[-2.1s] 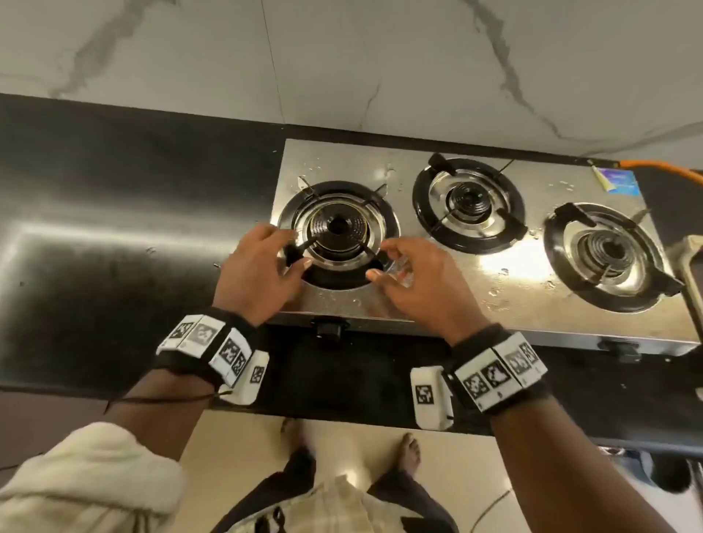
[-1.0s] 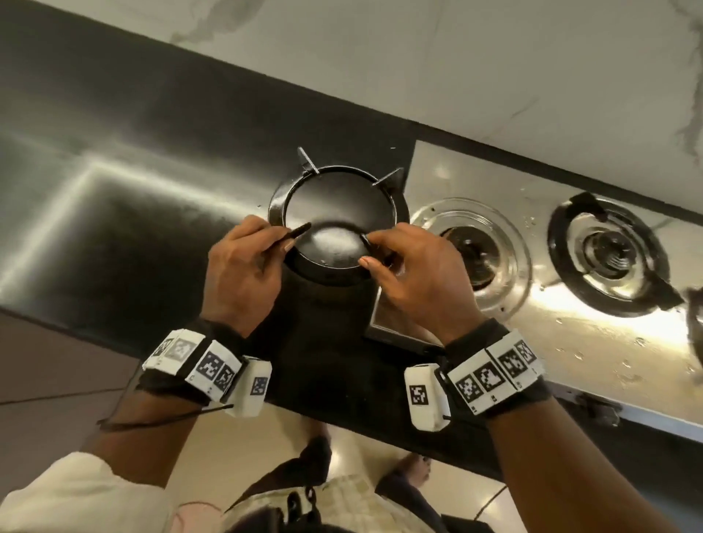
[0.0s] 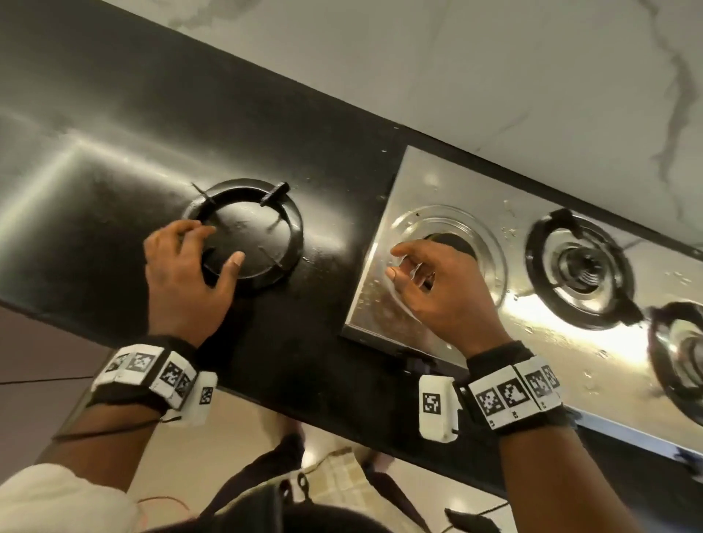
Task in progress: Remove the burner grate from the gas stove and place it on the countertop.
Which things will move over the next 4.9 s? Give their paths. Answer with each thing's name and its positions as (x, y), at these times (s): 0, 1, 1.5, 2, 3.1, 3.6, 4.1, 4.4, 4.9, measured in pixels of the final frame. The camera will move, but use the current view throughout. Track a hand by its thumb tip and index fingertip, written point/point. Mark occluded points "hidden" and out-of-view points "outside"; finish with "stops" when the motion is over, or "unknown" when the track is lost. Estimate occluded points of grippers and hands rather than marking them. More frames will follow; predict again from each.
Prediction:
black round burner grate: (580, 270) (570, 267) (604, 261) (539, 260) (254, 219) stops
black round burner grate: (687, 360) (687, 360) (687, 360) (687, 360) (687, 360) (687, 360) (687, 360) (687, 360) (669, 347)
left hand: (237, 258)/(212, 234) (520, 325)/(512, 310) (594, 299)/(575, 250) (555, 261)/(541, 250) (208, 247)/(209, 239) (224, 258)/(208, 236) (471, 340)/(467, 315) (601, 396)/(592, 370) (641, 407)/(633, 389)
right hand: (390, 271)/(392, 252) (623, 303)/(618, 303) (669, 300)/(655, 305) (616, 313)/(614, 304) (345, 293)/(340, 275) (350, 307)/(350, 289) (549, 377)/(552, 359) outside outside

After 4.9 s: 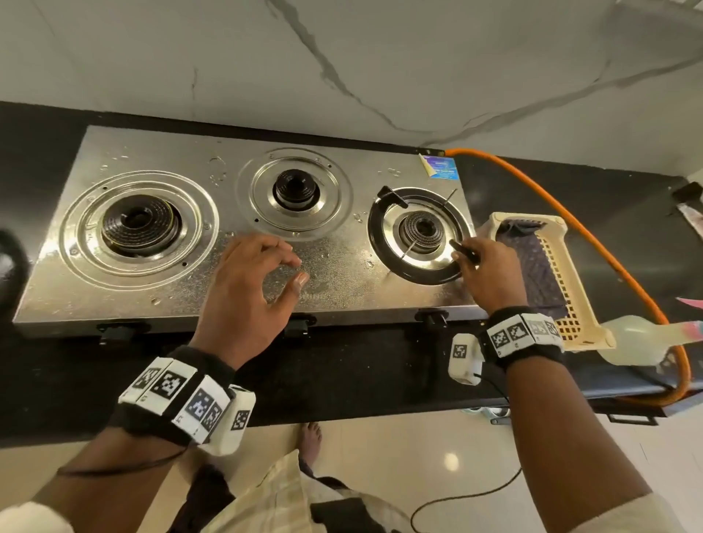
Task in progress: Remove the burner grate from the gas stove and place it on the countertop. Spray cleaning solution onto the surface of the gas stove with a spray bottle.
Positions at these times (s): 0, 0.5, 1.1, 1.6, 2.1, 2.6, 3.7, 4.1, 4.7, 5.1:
black round burner grate: (422, 234) (416, 229) (349, 238) (211, 224) outside outside outside outside stops
left hand: (300, 282)/(293, 269) (325, 283)/(321, 271) (294, 243)/(302, 250) (100, 251)/(108, 241) outside outside outside outside outside (323, 301)/(311, 285)
right hand: (455, 255)/(459, 246) (464, 228)/(464, 240) (398, 245)/(399, 242) (261, 237)/(267, 222) (44, 233)/(39, 218) outside outside outside (111, 294)/(113, 275) (379, 317)/(380, 303)

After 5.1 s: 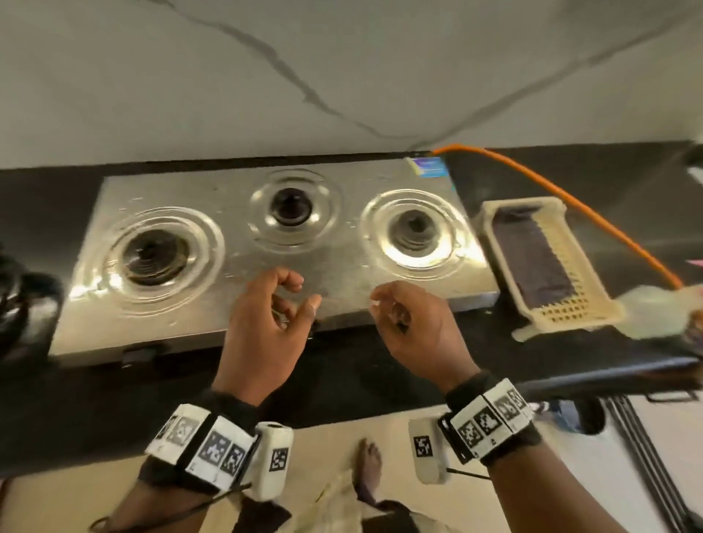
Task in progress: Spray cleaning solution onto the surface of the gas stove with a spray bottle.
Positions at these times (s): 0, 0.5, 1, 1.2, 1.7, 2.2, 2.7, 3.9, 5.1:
spray bottle with blue and pink trigger: (662, 311) (662, 311) (668, 305) (675, 296) outside (523, 365) (533, 355) (455, 306) (449, 180)
left hand: (317, 301)/(304, 287) (443, 324)/(431, 296) (439, 330)/(431, 301) (441, 329)/(431, 298) (445, 322)/(431, 294) (413, 301)/(399, 270) (412, 300)/(384, 262) (363, 289)/(339, 242) (374, 279)/(350, 240)
right hand: (375, 312)/(375, 299) (635, 295)/(675, 288) (689, 266)/outside outside/(699, 246) outside/(698, 217) (501, 299)/(502, 306) (525, 273)/(516, 297) (416, 227)/(410, 245) (387, 141)/(404, 167)

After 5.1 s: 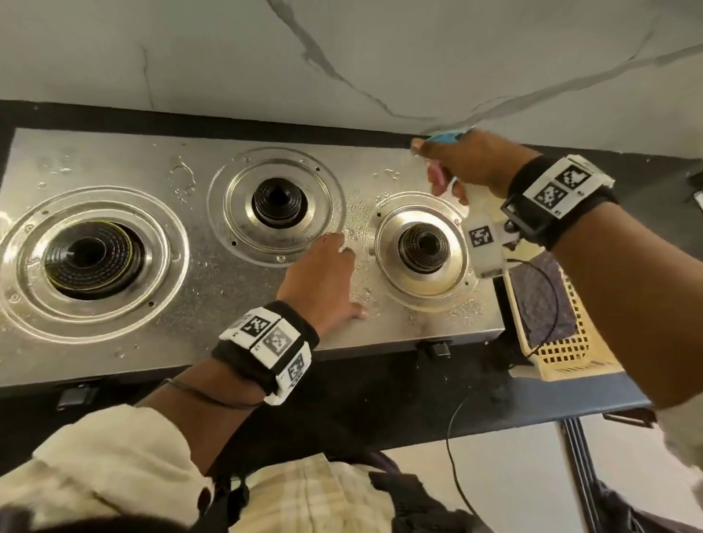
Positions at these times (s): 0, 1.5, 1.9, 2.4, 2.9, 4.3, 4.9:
spray bottle with blue and pink trigger: (475, 198) (574, 280) (425, 162) (425, 237) (398, 390) (295, 218) (256, 174)
left hand: (375, 313)/(349, 256) (372, 313)/(351, 252) (290, 329)/(266, 274) (273, 337)/(246, 304) (270, 337)/(246, 273) (216, 357)/(179, 277) (191, 352)/(171, 279)
right hand: (412, 142)/(427, 178) (515, 205)/(510, 232) (354, 126)/(378, 152) (345, 182)/(373, 218) (340, 307)/(354, 335) (206, 154)/(242, 189) (176, 127)/(209, 163)

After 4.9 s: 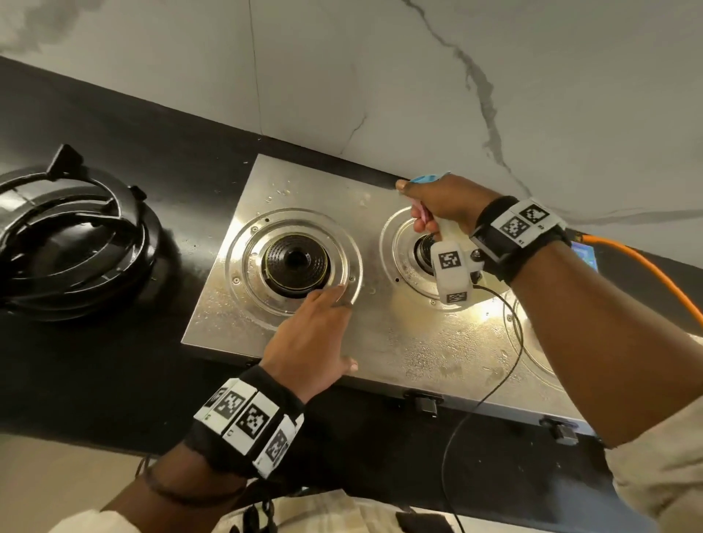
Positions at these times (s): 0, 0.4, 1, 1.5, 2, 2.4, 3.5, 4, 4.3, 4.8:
spray bottle with blue and pink trigger: (448, 231) (392, 206) (335, 220) (293, 305) (284, 397) (360, 428) (381, 270) (438, 310) (439, 375) outside
left hand: (365, 365)/(361, 298) (282, 359)/(275, 294) (261, 351)/(219, 290) (250, 352)/(213, 297) (241, 354)/(192, 300) (246, 353)/(212, 302) (293, 366)/(276, 318) (295, 374)/(291, 329) (327, 381)/(328, 332) (370, 386)/(367, 339)
right hand: (397, 182)/(412, 213) (342, 162)/(360, 189) (279, 168)/(303, 201) (247, 232)/(271, 258) (247, 306)/(274, 328) (334, 316)/(346, 341) (337, 191)/(349, 224) (415, 226)/(418, 255) (401, 269)/(401, 288) (426, 392)/(428, 412)

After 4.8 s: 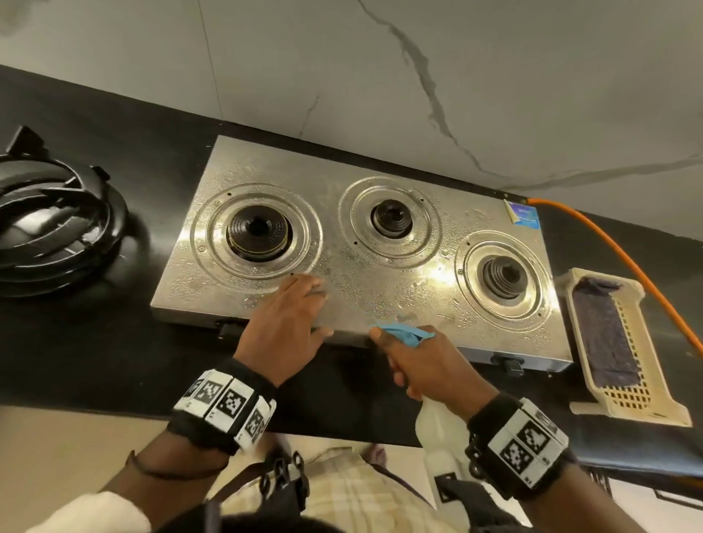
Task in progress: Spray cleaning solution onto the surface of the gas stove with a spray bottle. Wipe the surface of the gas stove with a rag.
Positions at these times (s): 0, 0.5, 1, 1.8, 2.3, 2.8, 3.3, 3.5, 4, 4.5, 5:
spray bottle with blue and pink trigger: (435, 409) (614, 478) outside outside outside outside stops
dark checkered rag: (604, 332) (604, 332) (604, 332) (604, 332) (604, 332) (604, 332) (604, 332) (596, 329) (599, 331) (583, 323) (628, 338)
left hand: (331, 332)/(327, 292) (426, 364)/(414, 328) (512, 387)/(497, 345) (521, 389)/(514, 348) (524, 384)/(514, 347) (526, 383)/(514, 346) (527, 385)/(513, 347) (528, 385)/(514, 345) (525, 385)/(511, 346) (536, 379)/(522, 351) (600, 362)/(586, 312)
right hand: (377, 327)/(382, 348) (509, 361)/(497, 376) (633, 394)/(601, 397) outside outside outside (605, 293)/(606, 275) (592, 292)/(596, 277) (601, 295)/(605, 288) (600, 298)/(625, 283) (649, 307)/(651, 292)

